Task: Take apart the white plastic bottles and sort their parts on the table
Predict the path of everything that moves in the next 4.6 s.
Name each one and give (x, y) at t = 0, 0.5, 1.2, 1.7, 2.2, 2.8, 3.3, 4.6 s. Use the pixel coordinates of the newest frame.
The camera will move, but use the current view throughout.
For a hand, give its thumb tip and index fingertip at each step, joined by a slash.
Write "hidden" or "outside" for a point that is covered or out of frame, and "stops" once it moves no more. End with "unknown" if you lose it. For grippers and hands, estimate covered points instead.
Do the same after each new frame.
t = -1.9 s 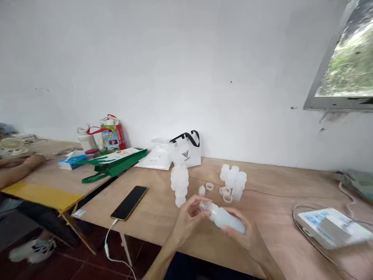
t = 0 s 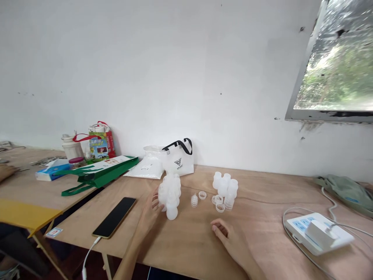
left hand: (166, 202)/(161, 190) (167, 202)/(165, 196) (202, 233)/(201, 218) stops
right hand: (214, 226)/(211, 230) (214, 234)/(207, 231) (211, 235)/(209, 222) stops

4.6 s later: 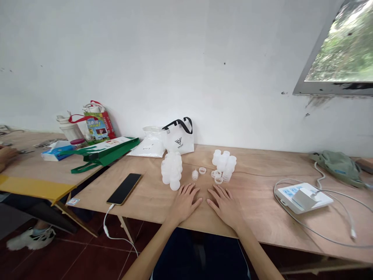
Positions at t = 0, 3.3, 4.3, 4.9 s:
left hand: (202, 199)/(200, 190) (169, 211)/(166, 189) (201, 200)/(203, 195) (201, 200)/(203, 195)
right hand: (208, 201)/(208, 191) (228, 205)/(229, 187) (211, 198)/(207, 193) (211, 199)/(207, 193)

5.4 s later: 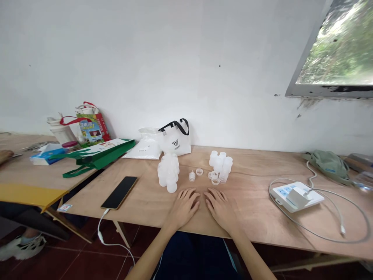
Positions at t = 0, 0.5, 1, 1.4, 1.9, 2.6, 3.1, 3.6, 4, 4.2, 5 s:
white screw ring: (216, 181) (216, 181) (216, 181) (217, 181) (212, 188) (205, 197) (208, 201) (206, 204) (201, 206) (201, 207) (202, 204)
open white bottle body: hidden (229, 165) (229, 165) (229, 165) (229, 165) (229, 164) (228, 166) (243, 178) (230, 207) (220, 203) (217, 200)
open white bottle body: hidden hidden hidden hidden hidden hidden (228, 159) (249, 174) (233, 195) (222, 191) (216, 188)
left hand: (199, 203)/(201, 197) (198, 203)/(201, 197) (198, 203)/(201, 197) (211, 191)/(218, 181) (215, 188)/(217, 188) (205, 206)/(206, 203) (205, 206)/(207, 207) (207, 210)/(204, 209) (208, 213)/(200, 211) (207, 216)/(200, 212) (201, 210)/(204, 208)
right hand: (209, 200)/(204, 194) (208, 200)/(204, 195) (209, 200)/(204, 194) (218, 193)/(219, 187) (219, 192)/(223, 182) (240, 159)/(230, 157) (237, 164)/(229, 161) (252, 172)/(248, 172) (240, 201)/(235, 203) (228, 197)/(224, 200) (225, 194)/(221, 198)

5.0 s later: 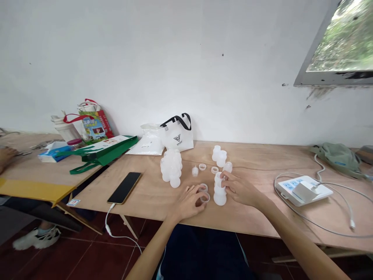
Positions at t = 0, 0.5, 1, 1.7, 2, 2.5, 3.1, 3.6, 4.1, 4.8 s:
clear dome cap: (228, 166) (228, 166) (228, 166) (228, 167) (228, 168) (229, 167) (229, 167) (230, 167) (235, 173) (230, 183)
clear dome cap: hidden hidden hidden hidden hidden hidden hidden hidden (232, 175) (228, 184)
clear silicone nipple: (195, 170) (195, 170) (195, 170) (196, 170) (197, 171) (197, 171) (197, 170) (197, 170) (195, 184) (195, 188)
left hand: (204, 204)/(207, 201) (208, 203)/(209, 201) (203, 183)/(201, 173) (196, 174)/(196, 168) (197, 173)/(197, 169) (195, 172)/(197, 171) (197, 172)/(198, 169) (197, 173)/(199, 167) (193, 188)/(196, 183) (192, 188)/(198, 184)
right hand: (228, 188)/(224, 192) (227, 186)/(220, 189) (232, 187)/(220, 188) (223, 170)/(234, 157) (223, 171)/(228, 160) (224, 171)/(228, 162) (224, 170)/(229, 162) (225, 170)/(229, 161) (231, 176)/(235, 168) (227, 187)/(228, 176)

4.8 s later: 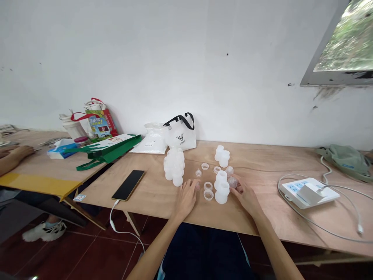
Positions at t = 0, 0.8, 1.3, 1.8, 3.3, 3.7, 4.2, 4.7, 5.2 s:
clear dome cap: (233, 183) (239, 194) (237, 196) hidden (234, 194) stops
left hand: (195, 187)/(201, 183) (204, 194)/(203, 193) (201, 191)/(202, 192) (201, 195)/(202, 195) (208, 202)/(202, 191) (207, 197)/(200, 190) (206, 197)/(201, 194) (201, 198)/(202, 195) (203, 194)/(204, 192)
right hand: (230, 187)/(231, 176) (236, 201)/(238, 193) (234, 198)/(240, 190) (221, 195)/(227, 188) (237, 210)/(246, 219) (227, 210)/(219, 201) (224, 210)/(218, 207) (213, 200)/(209, 197) (210, 197)/(210, 197)

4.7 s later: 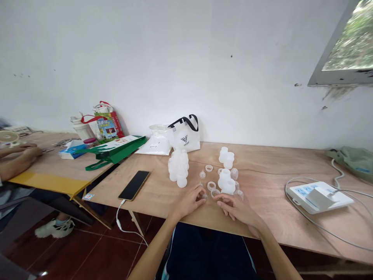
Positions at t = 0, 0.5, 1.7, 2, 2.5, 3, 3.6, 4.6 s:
left hand: (206, 200)/(206, 196) (207, 196)/(208, 194) (202, 186)/(205, 188) (203, 188)/(206, 189) (208, 188)/(208, 192) (208, 188)/(206, 196) (209, 190)/(210, 193) (207, 189)/(206, 194)
right hand: (217, 201)/(213, 198) (214, 199)/(215, 199) (214, 196)/(211, 198) (215, 196)/(212, 199) (214, 199)/(213, 199) (215, 198)/(215, 198) (214, 197)/(212, 198) (213, 199)/(212, 189)

